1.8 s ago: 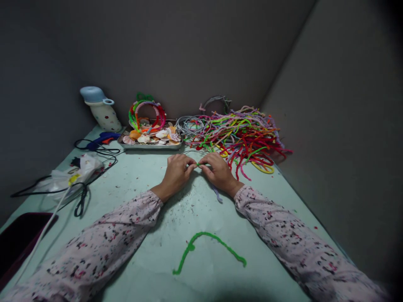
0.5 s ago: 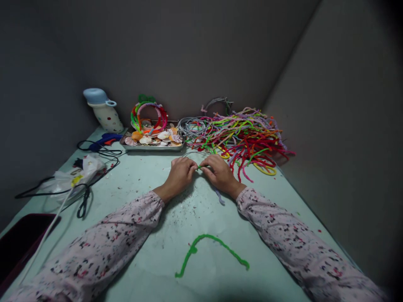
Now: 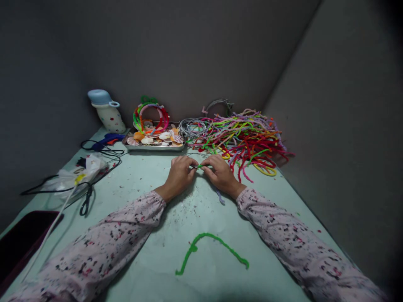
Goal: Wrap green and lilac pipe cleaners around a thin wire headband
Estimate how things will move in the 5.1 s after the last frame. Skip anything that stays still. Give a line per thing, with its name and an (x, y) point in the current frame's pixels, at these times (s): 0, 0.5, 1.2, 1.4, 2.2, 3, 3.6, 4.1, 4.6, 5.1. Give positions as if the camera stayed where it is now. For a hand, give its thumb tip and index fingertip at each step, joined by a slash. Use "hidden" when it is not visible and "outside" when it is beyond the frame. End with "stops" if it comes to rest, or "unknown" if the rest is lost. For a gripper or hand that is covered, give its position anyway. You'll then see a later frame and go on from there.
green pipe cleaner: (200, 167) (200, 166) (200, 166) (200, 166) (200, 167) (199, 167) (203, 161) (207, 167) stops
left hand: (194, 168)/(197, 167) (198, 168)/(198, 165) (200, 168)/(199, 166) (200, 167)/(199, 166) (199, 168)/(198, 169) (197, 166)/(196, 171) (195, 163)/(195, 167) (202, 169)/(202, 172) stops
right hand: (202, 168)/(201, 167) (203, 167)/(201, 166) (203, 167)/(202, 166) (203, 167)/(202, 167) (204, 168)/(202, 168) (202, 169)/(200, 168) (214, 153)/(210, 161) (216, 153)/(215, 158) stops

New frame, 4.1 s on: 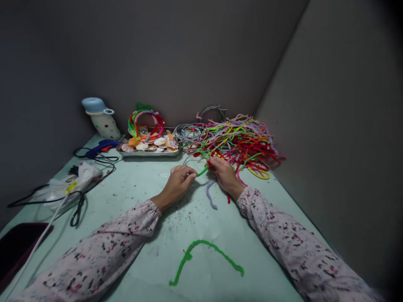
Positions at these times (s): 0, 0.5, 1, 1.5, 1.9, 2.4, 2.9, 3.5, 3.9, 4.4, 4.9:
right hand: (210, 158)/(210, 163) (209, 160)/(208, 164) (209, 159)/(208, 164) (209, 159)/(207, 164) (209, 160)/(208, 164) (209, 159)/(206, 165) (207, 160)/(207, 167) (209, 160)/(209, 163) (202, 169)/(199, 165) (201, 171)/(201, 170) (203, 169)/(203, 168)

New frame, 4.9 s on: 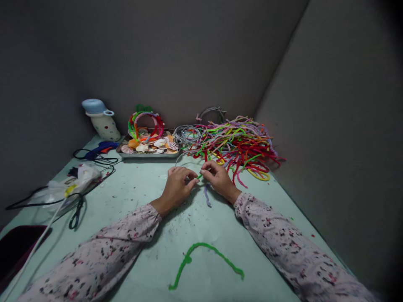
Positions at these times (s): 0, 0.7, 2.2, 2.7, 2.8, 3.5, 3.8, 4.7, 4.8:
thin wire headband: (194, 168) (192, 166) (187, 163) (189, 165) (189, 165) (191, 164) (189, 164) stops
green pipe cleaner: (200, 176) (199, 178) (197, 175) (201, 178) (201, 178) (205, 169) (204, 167) (201, 173) (202, 172)
right hand: (202, 171)/(202, 170) (201, 172)/(201, 169) (199, 174)/(196, 171) (202, 170)/(200, 168) (201, 170)/(201, 169) (205, 167)/(204, 161) (202, 171)/(200, 169) (235, 140)/(237, 139) (242, 136)/(243, 133)

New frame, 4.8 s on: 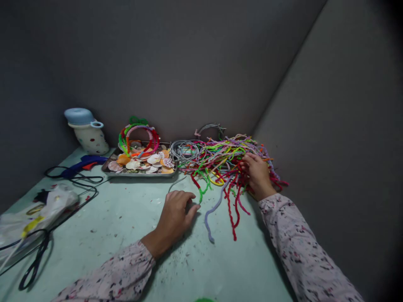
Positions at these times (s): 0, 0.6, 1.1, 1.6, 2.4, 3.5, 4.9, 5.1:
pale lilac pipe cleaner: hidden hidden hidden hidden hidden (234, 147) (220, 154) (217, 156)
purple pipe cleaner: hidden hidden hidden hidden hidden (258, 141) (224, 147) (227, 150)
left hand: (197, 206)/(195, 200) (184, 194)/(185, 193) (186, 195)/(187, 195) (187, 196)/(187, 195) (186, 196)/(187, 195) (188, 194)/(189, 193) (204, 170)/(201, 174) (200, 175)/(197, 178)
right hand: (243, 157)/(245, 155) (238, 152)/(238, 154) (235, 151)/(236, 154) (241, 147)/(241, 151) unknown

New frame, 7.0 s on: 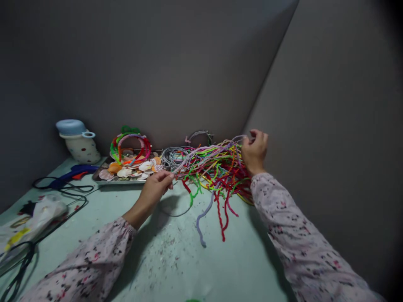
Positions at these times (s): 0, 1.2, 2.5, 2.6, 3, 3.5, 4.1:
pale lilac pipe cleaner: (203, 162) (204, 185) (207, 183) (210, 184) (206, 178) (209, 177) (211, 178)
purple pipe cleaner: (217, 147) (227, 145) stops
left hand: (177, 175)/(175, 178) (178, 200)/(178, 206) (178, 201)/(177, 209) (180, 202)/(180, 210) (180, 199)/(181, 205) (177, 196)/(180, 198) (180, 199)/(181, 198)
right hand: (241, 140)/(245, 135) (228, 165)/(224, 167) (230, 164)/(230, 167) (231, 163)/(233, 167) (215, 168)/(211, 169) (213, 171)/(209, 173) (201, 183)/(198, 180)

